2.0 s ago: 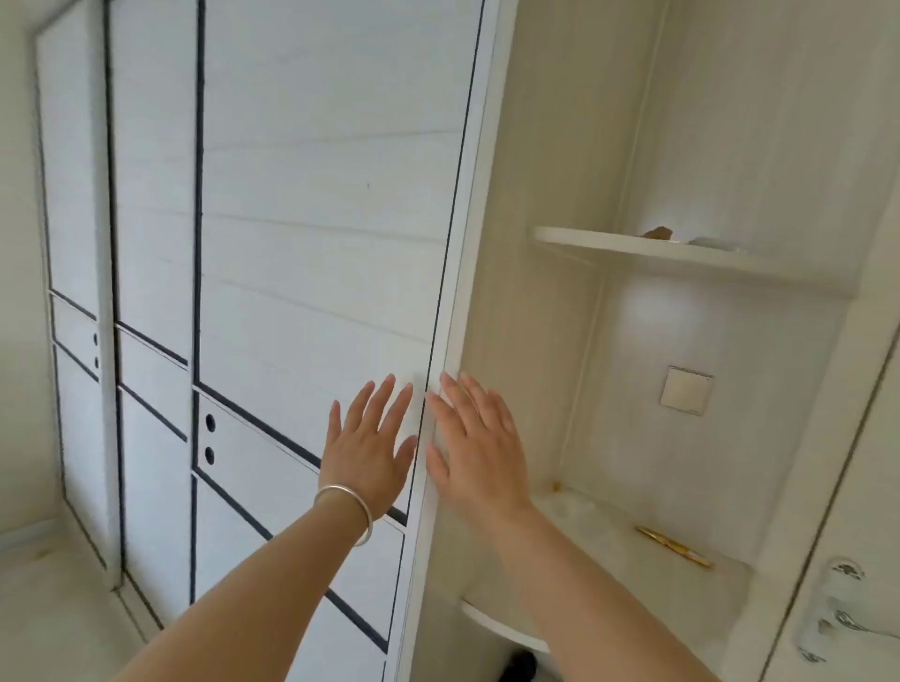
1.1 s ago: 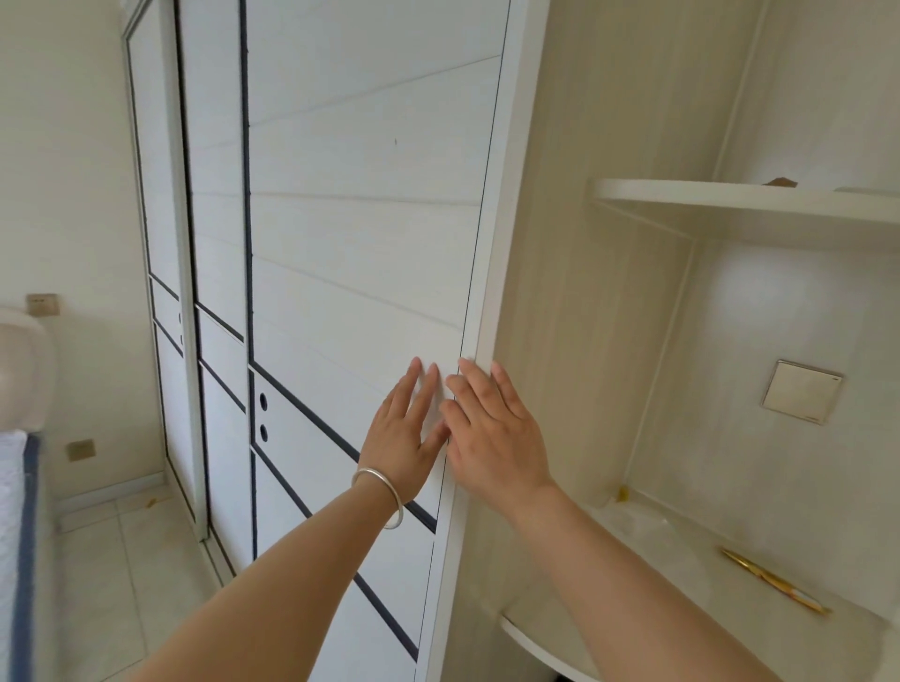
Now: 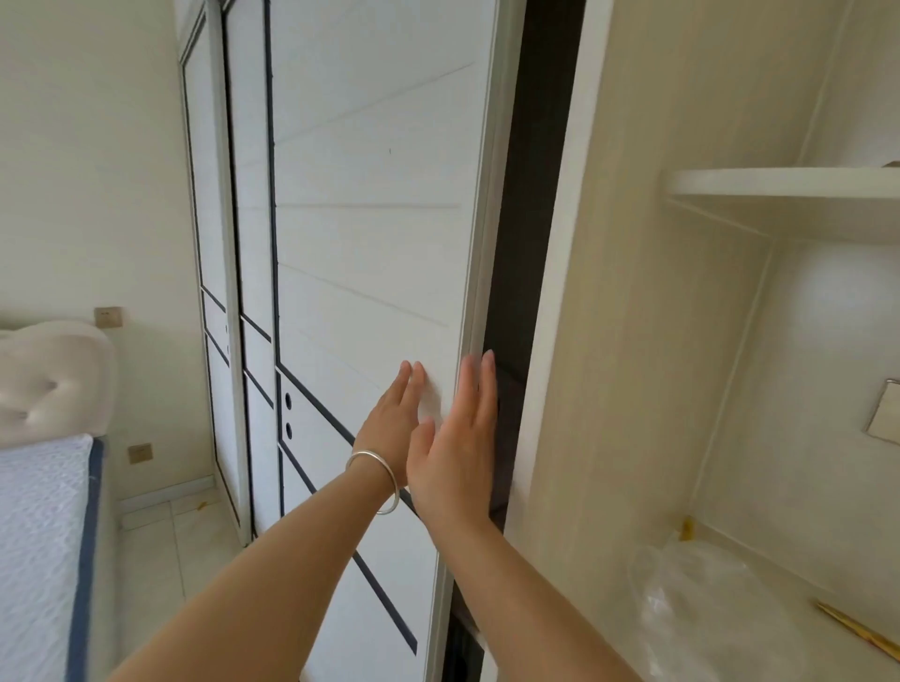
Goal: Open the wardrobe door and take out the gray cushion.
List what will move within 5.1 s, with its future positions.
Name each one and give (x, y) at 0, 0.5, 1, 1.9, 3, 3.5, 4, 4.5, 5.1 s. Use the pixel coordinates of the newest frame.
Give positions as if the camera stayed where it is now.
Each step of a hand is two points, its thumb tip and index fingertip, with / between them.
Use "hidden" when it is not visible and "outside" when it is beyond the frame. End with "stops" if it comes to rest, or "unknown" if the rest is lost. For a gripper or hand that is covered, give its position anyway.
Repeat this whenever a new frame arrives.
white sliding wardrobe door: (368, 323) (329, 306) (305, 298) (277, 289) (266, 288) (320, 366) stops
gray quilted cushion: (509, 422) (509, 422) (509, 422) (509, 422) (509, 422) (509, 422) (509, 422) (470, 451) (459, 450)
left hand: (425, 413)/(412, 364) (399, 388)/(369, 330) (354, 360)/(330, 314) (309, 335)/(294, 296) (289, 328)/(284, 298) (336, 353)/(343, 327) (415, 378)/(409, 372) (430, 368)/(403, 358) (416, 367)/(377, 397)
right hand: (433, 408)/(465, 347) (383, 360)/(413, 358) (337, 333)/(367, 334) (296, 309)/(328, 306) (282, 306)/(313, 307) (335, 330)/(345, 330) (432, 374)/(445, 372) (456, 366)/(473, 361) (464, 353)/(488, 363)

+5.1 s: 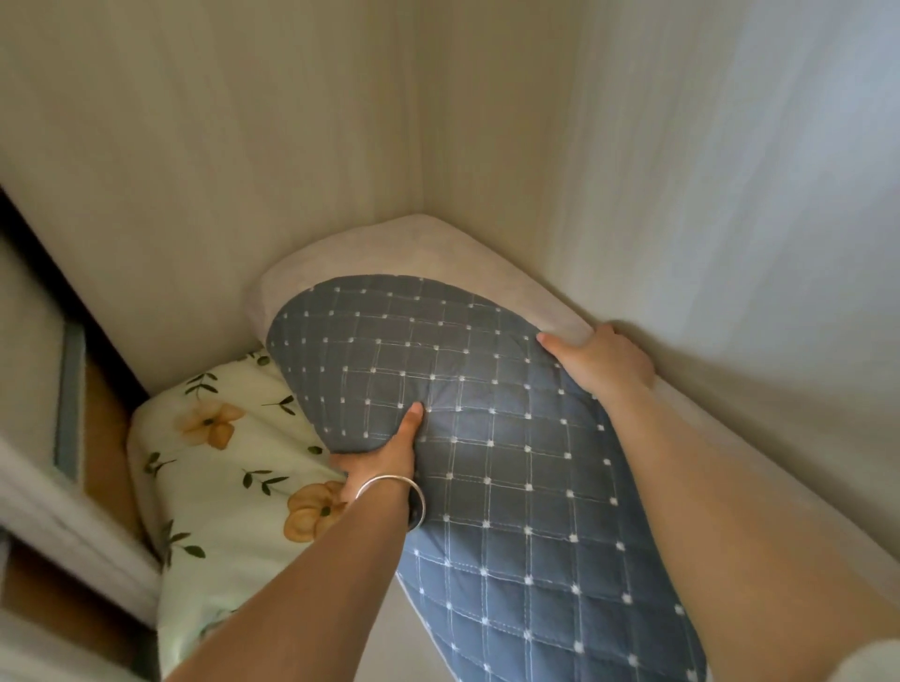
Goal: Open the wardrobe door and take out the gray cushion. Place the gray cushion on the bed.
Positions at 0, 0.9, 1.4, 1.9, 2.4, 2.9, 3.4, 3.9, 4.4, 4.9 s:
gray quilted cushion: (520, 464) (431, 398) hidden hidden hidden outside outside outside outside outside
left hand: (420, 397)/(339, 455) (185, 231)/(213, 294) unknown
right hand: (540, 332)/(597, 340) (655, 204)/(664, 310) unknown

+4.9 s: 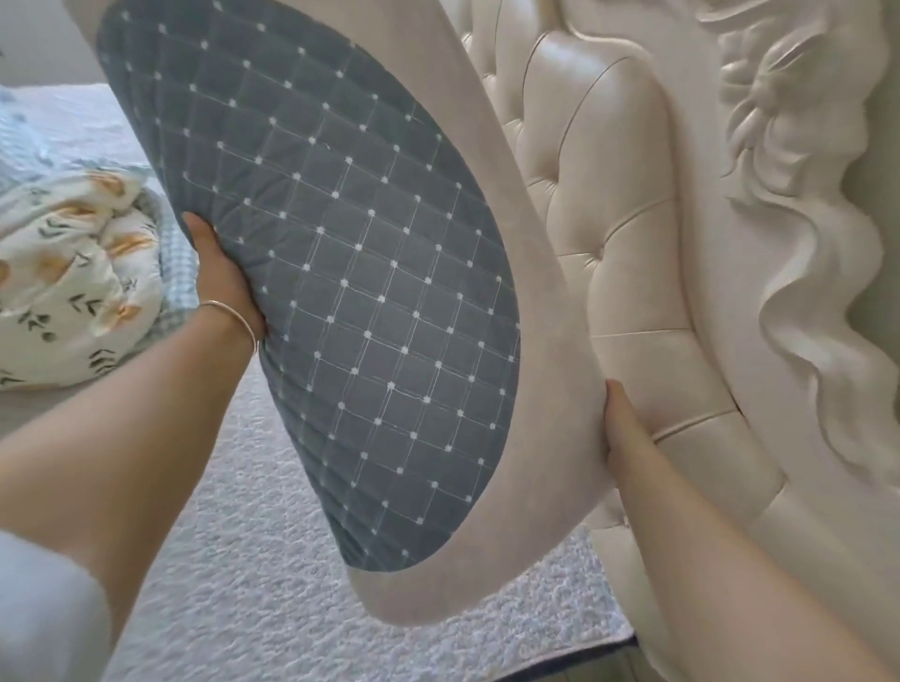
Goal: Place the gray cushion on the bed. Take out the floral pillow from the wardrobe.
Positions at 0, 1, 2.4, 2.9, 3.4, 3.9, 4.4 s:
gray quilted cushion: (401, 281) (443, 309) (422, 332) hidden hidden hidden hidden
left hand: (189, 202)/(250, 224) (407, 317)/(368, 304) (50, 414)/(47, 394) unknown
right hand: (606, 381)/(585, 406) (521, 367)/(545, 375) (244, 392)/(247, 392) outside unknown

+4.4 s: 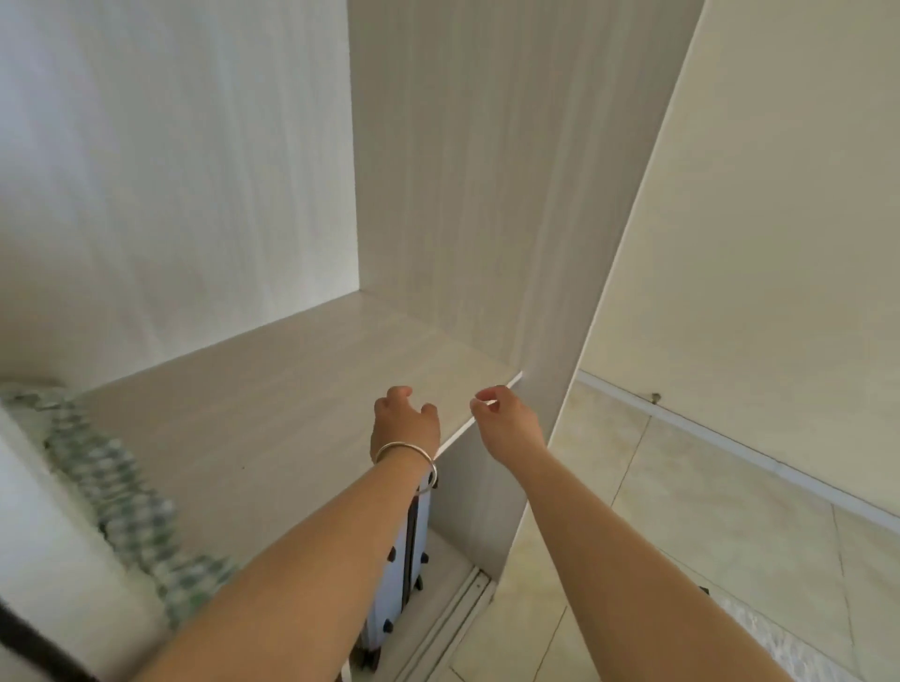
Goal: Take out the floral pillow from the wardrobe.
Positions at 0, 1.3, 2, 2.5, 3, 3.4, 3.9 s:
floral pillow: (112, 492) outside (184, 454) (341, 374) (312, 415) (303, 415) (333, 378)
left hand: (420, 402)/(405, 387) (46, 562)/outside (261, 457)/(254, 453) (306, 454)/(306, 442) (152, 487)/(107, 508) (207, 418)/(204, 470) (197, 393)/(194, 423)
right hand: (478, 398)/(477, 396) (224, 412)/(216, 422) (233, 375)/(223, 386) (302, 324)/(295, 312) (291, 334)/(311, 353) (270, 348)/(288, 367) (304, 306)/(308, 331)

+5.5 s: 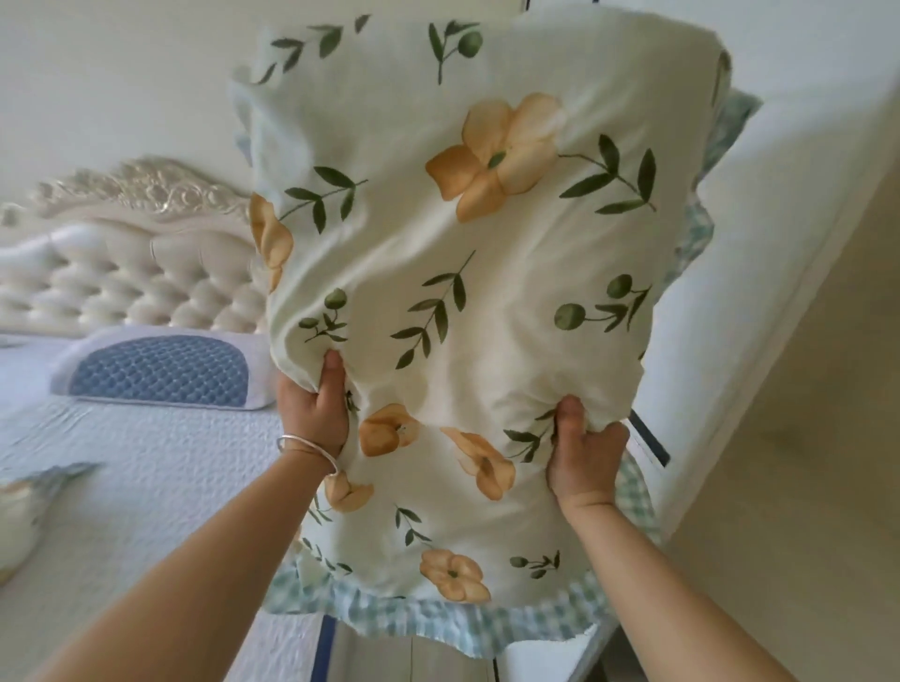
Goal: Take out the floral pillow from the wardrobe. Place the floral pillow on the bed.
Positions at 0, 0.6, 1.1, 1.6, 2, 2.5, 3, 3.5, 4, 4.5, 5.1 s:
floral pillow: (471, 330) (286, 278) (307, 274) (304, 263) (286, 264) (230, 272) (222, 316) (214, 332) (219, 304) (219, 304) hidden
left hand: (328, 346)/(332, 354) (197, 290)/(204, 303) (257, 261)/(247, 278) (279, 253)/(262, 260) (257, 261)/(244, 267) (201, 269)/(190, 275) (187, 318)/(175, 331) (181, 331)/(167, 363) (219, 328)/(218, 323) (257, 317)/(247, 310) (406, 373)/(404, 378)
right hand: (564, 399)/(563, 384) (355, 272)/(357, 287) (348, 254)/(345, 262) (331, 240)/(328, 251) (300, 236)/(298, 240) (247, 254)/(243, 266) (234, 309)/(232, 304) (230, 318)/(222, 310) (242, 298)/(243, 305) (256, 300)/(255, 308) (365, 359)/(370, 371)

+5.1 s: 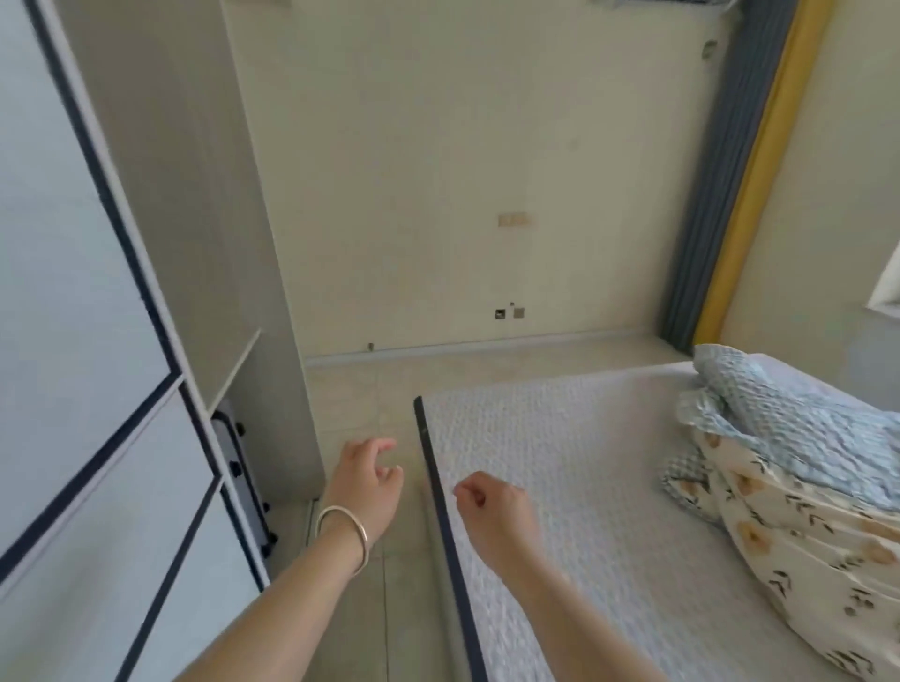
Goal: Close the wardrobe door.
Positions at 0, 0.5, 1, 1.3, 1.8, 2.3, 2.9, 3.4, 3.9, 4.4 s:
white sliding wardrobe door: (84, 366) (84, 366) outside outside outside (39, 224) (122, 197) (163, 205) (170, 208) (180, 196)
left hand: (395, 461)/(396, 439) (237, 382)/(222, 356) (221, 347)/(203, 313) (208, 344)/(176, 305) (224, 333)/(196, 295) (255, 299)/(229, 272) (269, 269)/(248, 243) (277, 255)/(257, 231) (285, 259)/(263, 238) (290, 255)/(268, 234)
right hand: (463, 486)/(453, 497) (254, 337)/(242, 344) (126, 246)/(137, 246) (111, 247)/(135, 274) (146, 236)/(164, 261) (195, 221)/(199, 237) (229, 204)/(224, 224) (247, 203)/(244, 194) (253, 202)/(256, 184) (257, 200)/(257, 179)

